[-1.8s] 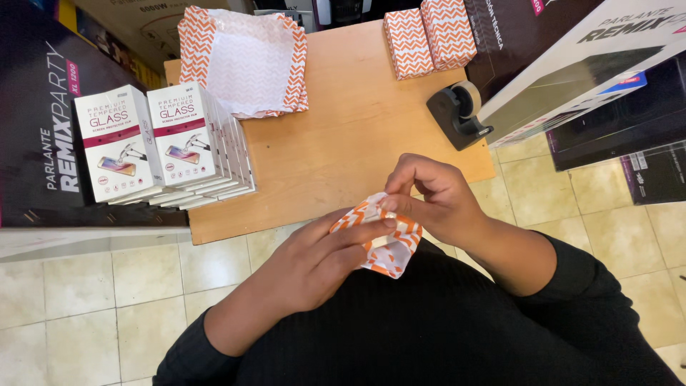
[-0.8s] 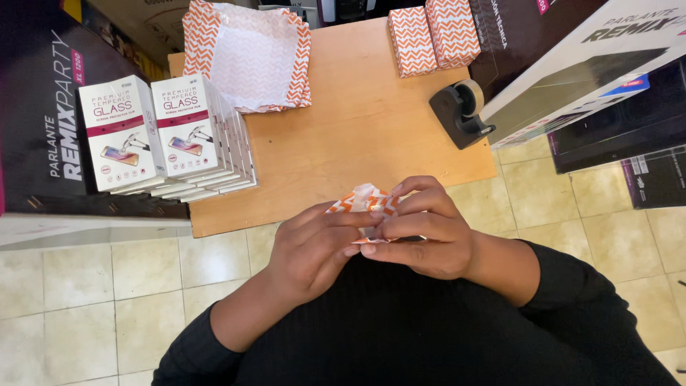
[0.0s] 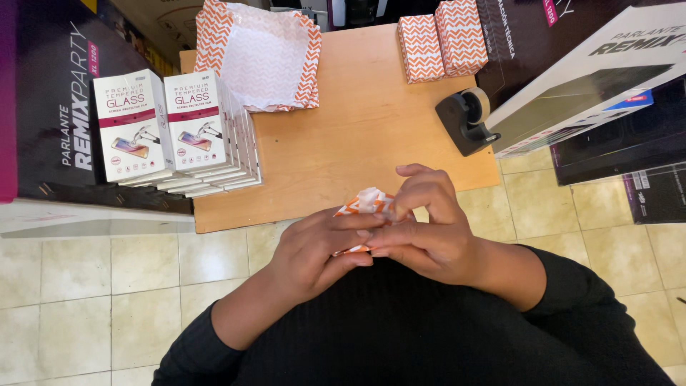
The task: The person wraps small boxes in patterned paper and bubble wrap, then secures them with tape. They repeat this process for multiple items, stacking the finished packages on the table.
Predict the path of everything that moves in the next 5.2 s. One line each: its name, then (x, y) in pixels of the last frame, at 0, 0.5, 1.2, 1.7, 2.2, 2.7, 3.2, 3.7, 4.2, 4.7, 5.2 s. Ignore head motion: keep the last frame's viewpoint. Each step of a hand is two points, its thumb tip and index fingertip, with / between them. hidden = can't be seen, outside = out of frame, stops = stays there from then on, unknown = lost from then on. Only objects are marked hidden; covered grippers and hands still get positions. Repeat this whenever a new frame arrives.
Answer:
small box wrapped in orange chevron paper: (363, 217) (372, 223) (371, 227) (374, 222) (371, 217) (366, 214) (393, 203) (402, 179) (434, 175) (472, 159) (478, 124)
left hand: (375, 258)/(369, 234) (359, 240)/(349, 235) (351, 212)/(365, 216) (373, 223)/(358, 222) (370, 217)/(356, 207) (374, 229)/(356, 208) (377, 222)/(384, 211) (372, 209)/(376, 199) (392, 206)/(396, 195) (425, 194)/(431, 186) (463, 170)/(472, 165)
right hand: (371, 249)/(368, 239) (390, 232)/(402, 206) (389, 206)/(382, 207) (398, 209)/(393, 213) (379, 211)/(381, 203) (378, 233)/(379, 210) (406, 217)/(402, 208) (499, 134)/(495, 127) (491, 137)/(489, 145) (472, 173)/(472, 175) (485, 171)/(487, 170)

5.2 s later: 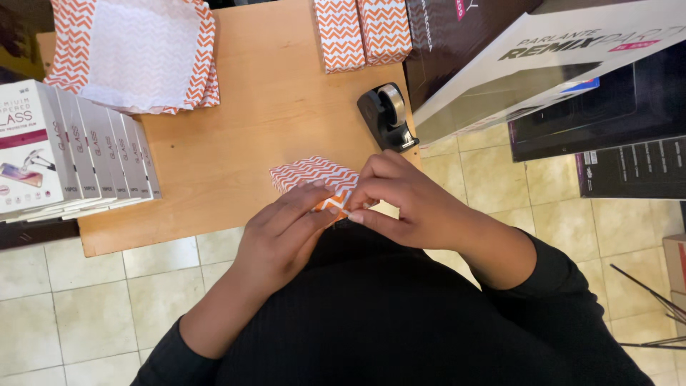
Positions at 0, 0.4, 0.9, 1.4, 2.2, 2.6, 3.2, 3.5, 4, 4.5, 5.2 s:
small box wrapped in orange chevron paper: (318, 182) (325, 184) (342, 190) (350, 205) (270, 147) (311, 26) (349, 33) stops
orange chevron wrapping paper sheet: (134, 51) (134, 51) (134, 51) (134, 51) (134, 51) (134, 51) (134, 51) (134, 51) (142, 42) (270, 168) (285, 168)
left hand: (331, 216)/(338, 213) (342, 218)/(349, 210) (349, 227)/(361, 212) (344, 237)/(347, 219) (270, 180)/(248, 157) (305, 50)/(289, 37) (318, 35)/(300, 23) (236, 74)/(198, 44) (195, 68)/(198, 57) (260, 196)/(262, 198) outside
right hand: (352, 220)/(357, 216) (356, 210)/(372, 206) (353, 221)/(402, 200) (349, 249)/(369, 177) (308, 193)/(319, 152) (374, 217)/(383, 196) (410, 220)/(412, 206) (395, 222)/(393, 212) (361, 231)/(359, 220) (325, 201)/(317, 193) (299, 225)/(273, 197)

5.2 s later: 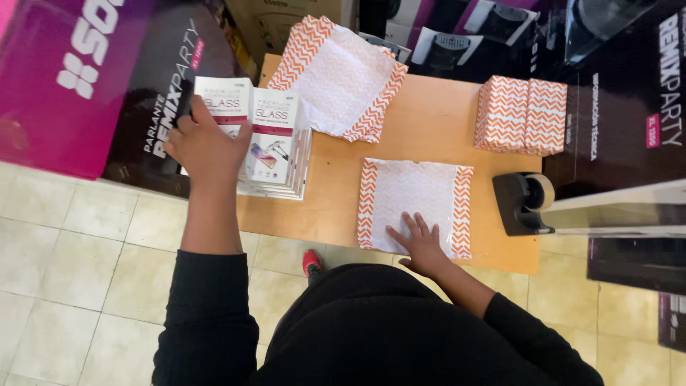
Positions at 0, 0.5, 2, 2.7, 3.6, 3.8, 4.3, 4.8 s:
orange chevron wrapping paper sheet: (415, 207) (423, 211) (410, 191) (413, 192) (407, 193) (407, 194) (411, 190) (412, 190)
white tempered glass box: (220, 123) (402, 196) (419, 210) stops
left hand: (243, 124)/(188, 97) (419, 205)/(396, 172) (432, 221)/(411, 192) (406, 224)/(407, 199) (406, 218)/(407, 200) (405, 220)/(405, 202) (407, 219)/(407, 200) (403, 220)/(410, 200)
right hand: (400, 262)/(386, 228) (433, 246)/(438, 224) (447, 223)/(452, 218) (468, 217)/(471, 214) (548, 241)/(544, 243) (534, 243)/(532, 245) (423, 217)/(425, 218) (415, 214)/(416, 213)

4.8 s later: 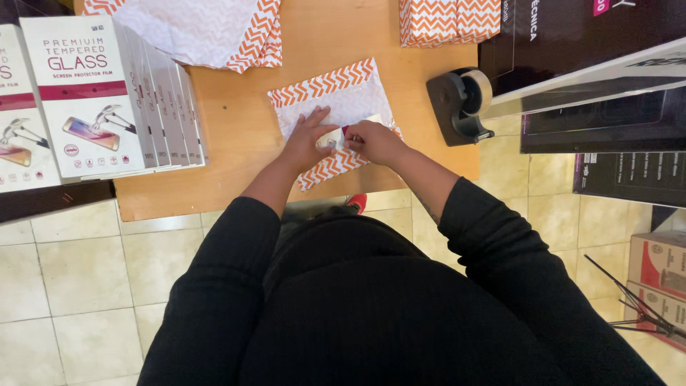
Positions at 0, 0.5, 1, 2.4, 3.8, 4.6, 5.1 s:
orange chevron wrapping paper sheet: (336, 118) (334, 119) (333, 120) (341, 154) (339, 144) (359, 132) (339, 139)
white tempered glass box: (345, 136) (343, 137) (345, 137) (331, 165) hidden hidden hidden
left hand: (334, 153)/(338, 127) (334, 153)/(337, 129) (334, 153)/(337, 130) (328, 109)/(325, 105) (323, 119)/(329, 106) (351, 149)/(349, 131) (337, 158)/(328, 155)
right hand: (344, 145)/(346, 143) (344, 146)/(353, 146) (351, 145)/(366, 145) (347, 188)/(331, 157) (397, 149)/(414, 116) (425, 133)/(427, 112) (468, 112)/(463, 117)

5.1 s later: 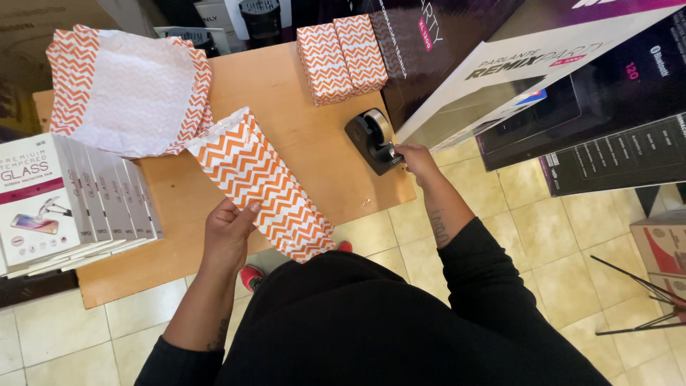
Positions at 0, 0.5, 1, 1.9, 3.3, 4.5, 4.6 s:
orange chevron wrapping paper sheet: (262, 186) (266, 184) (273, 180) (273, 178) (318, 202) (342, 256) (340, 260)
white tempered glass box: hidden hidden hidden (257, 155) (314, 182) (338, 247) (333, 253)
left hand: (262, 201)/(255, 200) (268, 201)/(260, 203) (273, 199)/(267, 189) (289, 215)/(272, 197) (305, 236)/(298, 215) (319, 271)/(342, 263) (336, 286)/(346, 270)
right hand: (395, 145)/(395, 150) (403, 163)/(404, 169) (363, 173)/(361, 169) (309, 176)/(331, 128) (339, 222)/(367, 160) (368, 256)/(343, 234) (362, 253)/(335, 239)

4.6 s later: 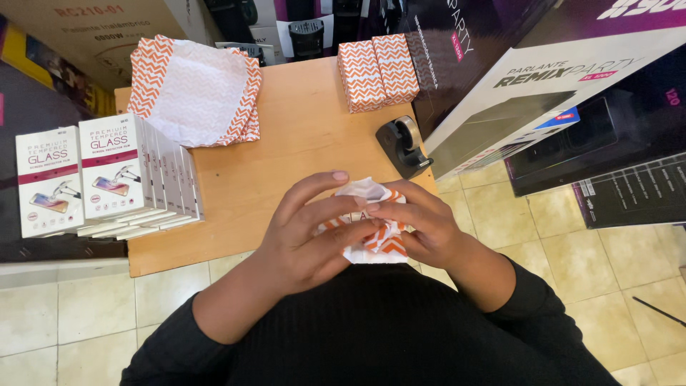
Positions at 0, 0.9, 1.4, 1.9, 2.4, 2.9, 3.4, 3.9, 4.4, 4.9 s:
orange chevron wrapping paper sheet: (370, 222) (370, 229) (371, 222) (369, 222) (372, 221) (365, 217) (365, 216) (358, 214) (360, 218) (366, 223)
left hand: (366, 239)/(376, 227) (348, 252)/(345, 233) (344, 238)/(352, 230) (355, 233)/(359, 223) (356, 220)/(372, 210) (351, 211)/(363, 202) (364, 216)/(367, 195) (357, 205)/(353, 178) (343, 204)/(331, 188) (348, 205)/(358, 196)
right hand: (390, 223)/(366, 206) (398, 250)/(398, 236) (396, 246)/(395, 237) (403, 233)/(387, 221) (406, 218)/(426, 220) (392, 216)/(392, 200) (390, 210)/(381, 196) (377, 213)/(369, 197) (395, 197)/(396, 185) (379, 206)/(376, 197)

